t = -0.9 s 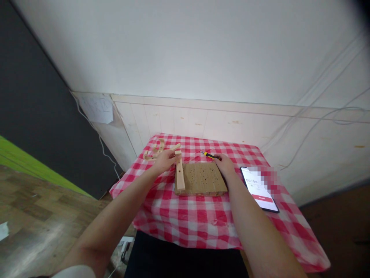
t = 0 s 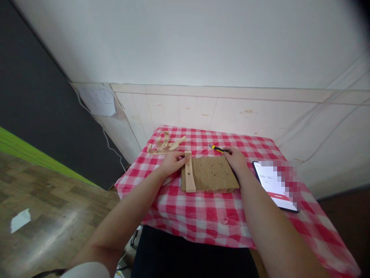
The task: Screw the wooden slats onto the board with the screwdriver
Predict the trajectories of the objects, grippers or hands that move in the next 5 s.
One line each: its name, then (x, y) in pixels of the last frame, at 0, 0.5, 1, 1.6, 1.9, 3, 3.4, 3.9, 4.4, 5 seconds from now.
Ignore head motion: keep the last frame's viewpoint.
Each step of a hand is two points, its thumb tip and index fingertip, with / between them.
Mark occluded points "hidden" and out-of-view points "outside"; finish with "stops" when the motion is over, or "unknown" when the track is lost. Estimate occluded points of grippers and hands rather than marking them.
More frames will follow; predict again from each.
small metal screw: hidden hidden hidden hidden hidden (183, 160) (184, 163) (184, 170) (184, 170) (187, 160)
left hand: (190, 157)/(187, 162) (190, 158)/(188, 161) (184, 158)/(187, 156) (174, 158)/(174, 163) (175, 162)/(176, 165) (183, 161)/(182, 164) (184, 162)/(183, 165) (184, 175)/(182, 175) (186, 173)/(184, 175) (187, 161)/(186, 162)

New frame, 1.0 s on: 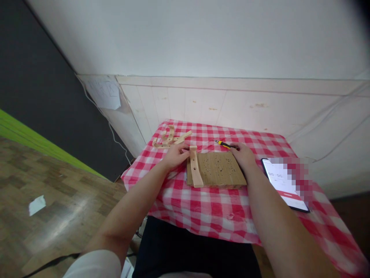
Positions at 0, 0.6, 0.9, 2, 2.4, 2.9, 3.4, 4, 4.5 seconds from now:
small metal screw: hidden hidden hidden (189, 154) (190, 157) (190, 164) (191, 164) (193, 154) (195, 158)
left hand: (191, 152)/(193, 151) (179, 152)/(179, 157) (181, 156)/(182, 159) (190, 155)/(188, 158) (191, 157)/(189, 159) (190, 169)/(188, 169) (192, 167)/(190, 169) (194, 155)/(192, 156) (195, 158)/(195, 159)

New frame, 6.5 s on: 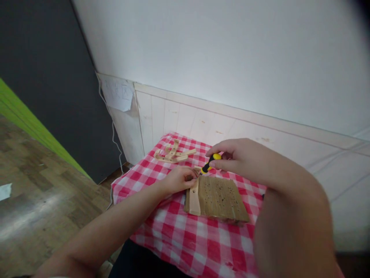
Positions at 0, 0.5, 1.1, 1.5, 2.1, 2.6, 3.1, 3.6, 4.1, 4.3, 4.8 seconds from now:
yellow and black screwdriver: (210, 163) (208, 168) (207, 166) (206, 166) (206, 166) (207, 166) (207, 166) (203, 166) stops
right hand: (212, 164)/(209, 165) (207, 159)/(215, 169) (206, 158)/(212, 166) (208, 157)/(213, 166) (207, 157)/(214, 165) (211, 156)/(216, 164) (208, 158)/(212, 164) (206, 161)/(203, 166) (202, 164)/(195, 166) (201, 160)/(192, 161) (201, 159)/(205, 165)

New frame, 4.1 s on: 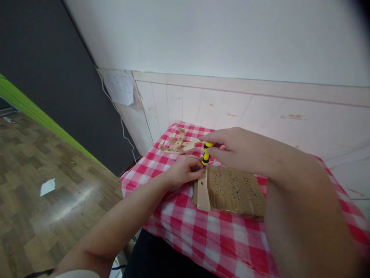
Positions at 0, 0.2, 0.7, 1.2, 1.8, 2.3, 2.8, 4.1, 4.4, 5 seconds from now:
right hand: (207, 150)/(199, 153) (206, 146)/(196, 148) (205, 144)/(212, 151) (204, 144)/(199, 147) (208, 144)/(205, 149) (206, 147)/(198, 151) (204, 143)/(206, 149) (202, 147)/(202, 151) (206, 144)/(208, 147) (201, 139)/(206, 142)

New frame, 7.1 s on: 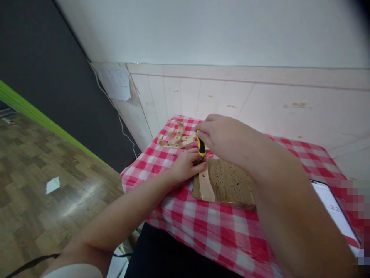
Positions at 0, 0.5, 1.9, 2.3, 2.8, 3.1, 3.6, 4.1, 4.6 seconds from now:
yellow and black screwdriver: (201, 145) (205, 146) (209, 149) (204, 148) (207, 147) (203, 148) (204, 149) (210, 154) (205, 147)
left hand: (206, 163)/(201, 168) (206, 164)/(200, 167) (203, 168)/(198, 169) (201, 167)/(199, 168) (202, 166)/(198, 168) (206, 169)/(198, 169) (210, 176)/(200, 169) (210, 176)/(200, 169) (207, 173)/(199, 168)
right hand: (207, 139)/(201, 143) (209, 137)/(199, 140) (205, 138)/(213, 146) (203, 145)/(200, 148) (207, 139)/(209, 144) (203, 140)/(195, 141) (201, 142)/(200, 145) (209, 144)/(220, 151) (212, 141)/(203, 145)

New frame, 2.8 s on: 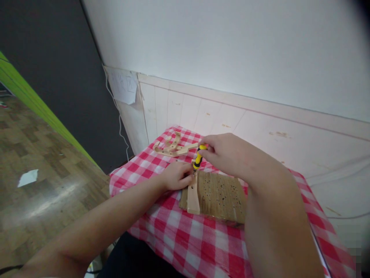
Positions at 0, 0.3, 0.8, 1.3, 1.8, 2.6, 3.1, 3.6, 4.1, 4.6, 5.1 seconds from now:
yellow and black screwdriver: (199, 158) (195, 158) (196, 159) (201, 165) (198, 158) (199, 159) (199, 160) (197, 160) (198, 158) (190, 159) (194, 193)
left hand: (193, 176)/(189, 178) (196, 179)/(189, 179) (199, 187)/(191, 178) (199, 187)/(190, 179) (197, 183)/(190, 178) (195, 179)/(196, 180) (195, 178)/(193, 176) (195, 177)/(196, 176) (194, 177)/(196, 177) (195, 178)/(197, 176) (193, 180)/(195, 178)
right hand: (200, 150)/(202, 156) (197, 151)/(189, 151) (195, 152)/(193, 155) (201, 155)/(210, 163) (204, 153)/(196, 156) (198, 150)/(203, 156) (196, 148)/(200, 154) (193, 152)/(201, 158) (200, 150)/(202, 156) (195, 151)/(192, 155) (202, 187)/(185, 189)

